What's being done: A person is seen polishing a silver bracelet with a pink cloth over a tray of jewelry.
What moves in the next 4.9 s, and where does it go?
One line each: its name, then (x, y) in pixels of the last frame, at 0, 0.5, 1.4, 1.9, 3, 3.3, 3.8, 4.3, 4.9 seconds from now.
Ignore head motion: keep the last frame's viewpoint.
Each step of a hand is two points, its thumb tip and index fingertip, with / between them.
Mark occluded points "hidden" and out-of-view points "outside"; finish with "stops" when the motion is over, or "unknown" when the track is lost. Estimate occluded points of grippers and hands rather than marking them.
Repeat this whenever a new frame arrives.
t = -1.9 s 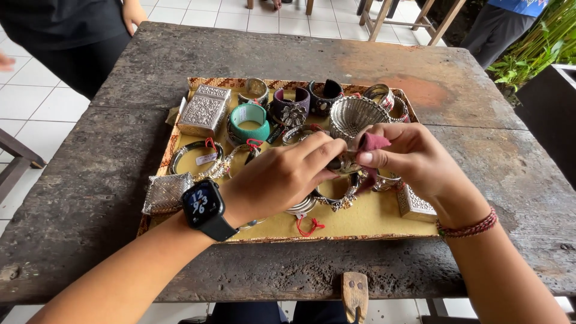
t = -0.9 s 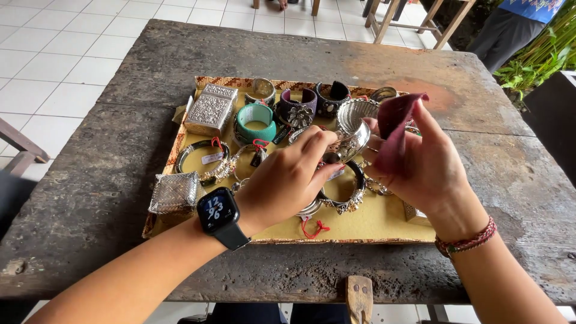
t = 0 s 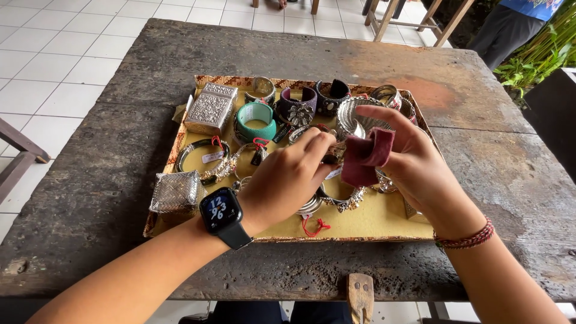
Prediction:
silver cuff bracelet: (338, 149) (349, 150) (347, 145) (351, 150) (347, 147) (363, 154) (339, 160) (341, 161) (336, 160)
pink polishing cloth: (365, 157) (383, 136) (367, 150) (379, 141) (385, 149) (393, 150) (362, 169) (366, 169) (361, 168)
left hand: (329, 167)/(330, 145) (340, 174)/(342, 154) (335, 169)/(344, 145) (342, 174)/(350, 135) (343, 166)/(350, 131) (338, 162)/(354, 132) (321, 161)/(342, 140) (321, 159)/(340, 147) (319, 157)/(337, 150)
right hand: (356, 155)/(354, 113) (377, 138)/(363, 128) (368, 143)/(359, 126) (372, 146)/(364, 138) (379, 134)/(356, 135) (385, 156)/(367, 146) (344, 166)/(355, 186) (332, 171)/(348, 190) (340, 167)/(350, 189)

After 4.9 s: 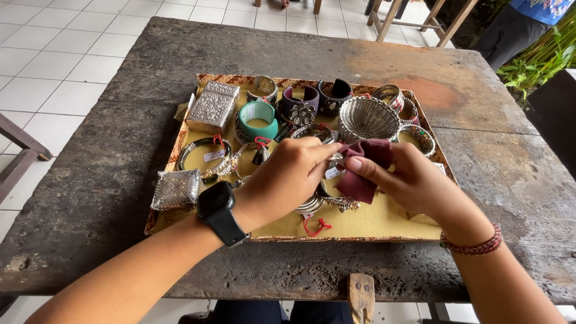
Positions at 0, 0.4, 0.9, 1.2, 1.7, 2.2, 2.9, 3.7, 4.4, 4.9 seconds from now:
silver cuff bracelet: (338, 159) (337, 161) (340, 160) (344, 161) (344, 165) (343, 146) (347, 141) (326, 161) (325, 165) (331, 163)
pink polishing cloth: (364, 167) (360, 170) (370, 169) (373, 169) (369, 164) (376, 156) (377, 150) (348, 145) (350, 150) (357, 149)
left hand: (322, 156)/(340, 149) (326, 160)/(344, 157) (319, 154)/(339, 146) (325, 154)/(346, 147) (328, 165)/(349, 150) (322, 145)/(324, 93) (356, 172)/(363, 164) (350, 169)/(355, 163) (334, 174)/(335, 178) (340, 175)/(339, 177)
right hand: (342, 167)/(353, 189) (344, 168)/(356, 190) (342, 168)/(353, 188) (355, 174)/(365, 187) (346, 148)/(357, 182) (360, 161)/(353, 154) (357, 153)/(359, 150) (352, 152)/(348, 154) (357, 160)/(364, 138) (365, 156)/(352, 137)

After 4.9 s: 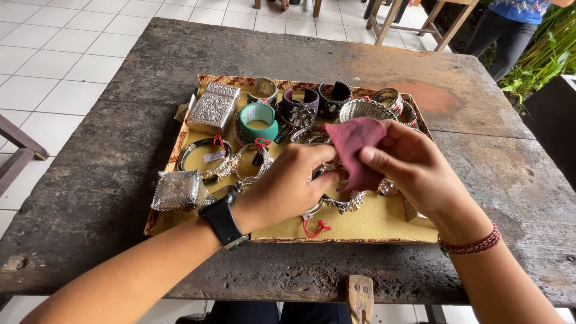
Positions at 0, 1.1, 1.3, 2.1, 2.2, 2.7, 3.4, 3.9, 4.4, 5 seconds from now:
silver cuff bracelet: (331, 166) (347, 156) (351, 177) (368, 158) (366, 151) (345, 150) (340, 164) (343, 166) (336, 162) (337, 163)
pink polishing cloth: (356, 151) (369, 165) (369, 158) (403, 131) (421, 117) (369, 136) (350, 146) (352, 145) (347, 149) (348, 150)
left hand: (340, 177)/(339, 179) (334, 177)/(348, 177) (345, 188)/(353, 179) (354, 195)/(361, 174) (355, 186)/(354, 175) (350, 167)/(341, 170) (347, 165)/(355, 160) (351, 178)/(361, 168) (353, 173)/(358, 163) (351, 174)/(356, 165)
right hand: (365, 159)/(351, 140) (377, 141)/(356, 139) (377, 149)/(355, 137) (411, 117)/(396, 115) (428, 111)/(432, 96) (395, 120)/(370, 134) (359, 151)/(361, 142) (359, 149)/(350, 129) (358, 154)/(359, 137) (357, 155)/(351, 145)

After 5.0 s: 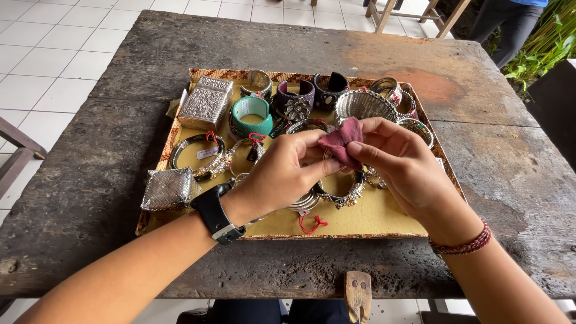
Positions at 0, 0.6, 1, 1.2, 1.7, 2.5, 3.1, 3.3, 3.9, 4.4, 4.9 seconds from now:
silver cuff bracelet: (331, 157) (329, 155) (347, 150) (331, 153) (335, 153) (343, 159) (346, 158) (349, 153) (350, 159) (352, 154) (340, 164)
pink polishing cloth: (343, 142) (341, 142) (358, 134) (344, 142) (348, 140) (355, 142) (359, 142) (362, 140) (360, 141) (364, 138) (353, 149)
left hand: (346, 167)/(351, 158) (343, 158)/(349, 153) (343, 176)/(342, 173) (346, 161)/(351, 157) (351, 160)/(355, 157) (356, 176)/(358, 171) (354, 179)/(354, 180) (346, 183)/(343, 180) (343, 181)/(349, 174) (347, 183)/(346, 178) (349, 178)/(345, 176)
right hand: (352, 148)/(346, 137) (345, 142)/(343, 136) (363, 132)/(353, 139) (348, 146)/(344, 134) (354, 141)/(349, 137) (358, 142)/(357, 145) (356, 138)/(354, 149) (363, 132)/(358, 144) (363, 133)/(354, 143) (368, 130)/(359, 144) (348, 145)/(354, 153)

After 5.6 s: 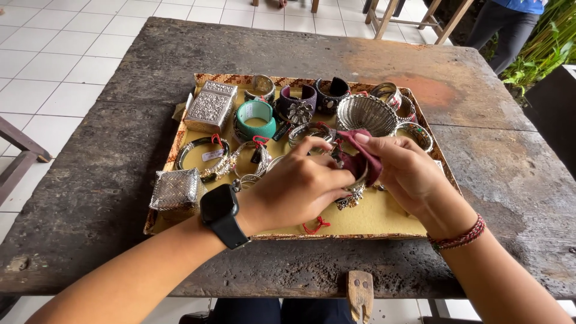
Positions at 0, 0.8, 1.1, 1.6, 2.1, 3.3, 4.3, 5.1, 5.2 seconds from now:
silver cuff bracelet: (351, 167) (357, 161) (361, 146) (364, 157) (342, 130) (343, 130) (354, 170) (345, 156) (341, 150)
pink polishing cloth: (359, 157) (369, 161) (363, 156) (370, 150) (373, 127) (348, 154) (369, 159) (355, 155) (351, 156)
left hand: (347, 194)/(353, 184) (345, 174)/(353, 183) (349, 179)/(342, 176) (338, 174)/(351, 179) (346, 159)/(352, 152) (338, 157)/(343, 157) (353, 186)/(355, 191) (345, 177)/(343, 176) (338, 172)/(340, 174)
right hand: (361, 140)/(364, 170) (376, 147)/(366, 165) (370, 171)/(376, 164) (381, 132)/(357, 132) (384, 133)/(370, 120) (357, 149)/(350, 141) (380, 135)/(363, 140) (368, 132)/(346, 149) (366, 139)/(352, 146)

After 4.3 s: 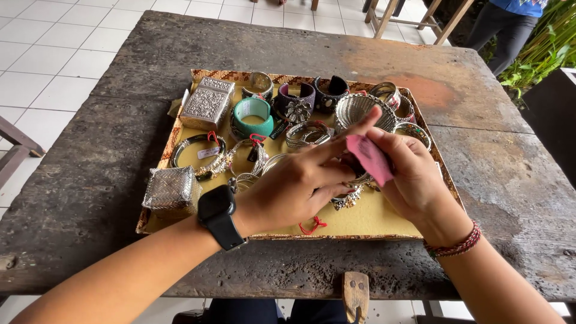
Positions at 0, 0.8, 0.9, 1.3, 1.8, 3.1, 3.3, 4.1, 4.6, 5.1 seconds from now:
silver cuff bracelet: (353, 171) (344, 157) (339, 150) (341, 159) (332, 144) (341, 150) (345, 160) (347, 166) (351, 150) (347, 147)
pink polishing cloth: (368, 159) (354, 156) (350, 157) (351, 155) (350, 158) (357, 169) (364, 158) (363, 154) (368, 162) (351, 166)
left hand: (351, 187)/(353, 193) (343, 178)/(341, 177) (336, 172)/(339, 174) (346, 181)/(347, 180) (332, 174)/(338, 176) (346, 181)/(349, 184) (347, 182)/(353, 182) (351, 184)/(353, 178) (350, 182)/(363, 168) (339, 184)/(361, 171)
right hand: (379, 135)/(362, 141) (367, 132)/(345, 150) (366, 139)/(350, 147) (359, 141)/(352, 168) (353, 149)/(351, 161) (371, 153)/(367, 166) (375, 136)/(363, 167) (370, 142)/(349, 144) (366, 155)/(359, 162) (355, 157)/(348, 158)

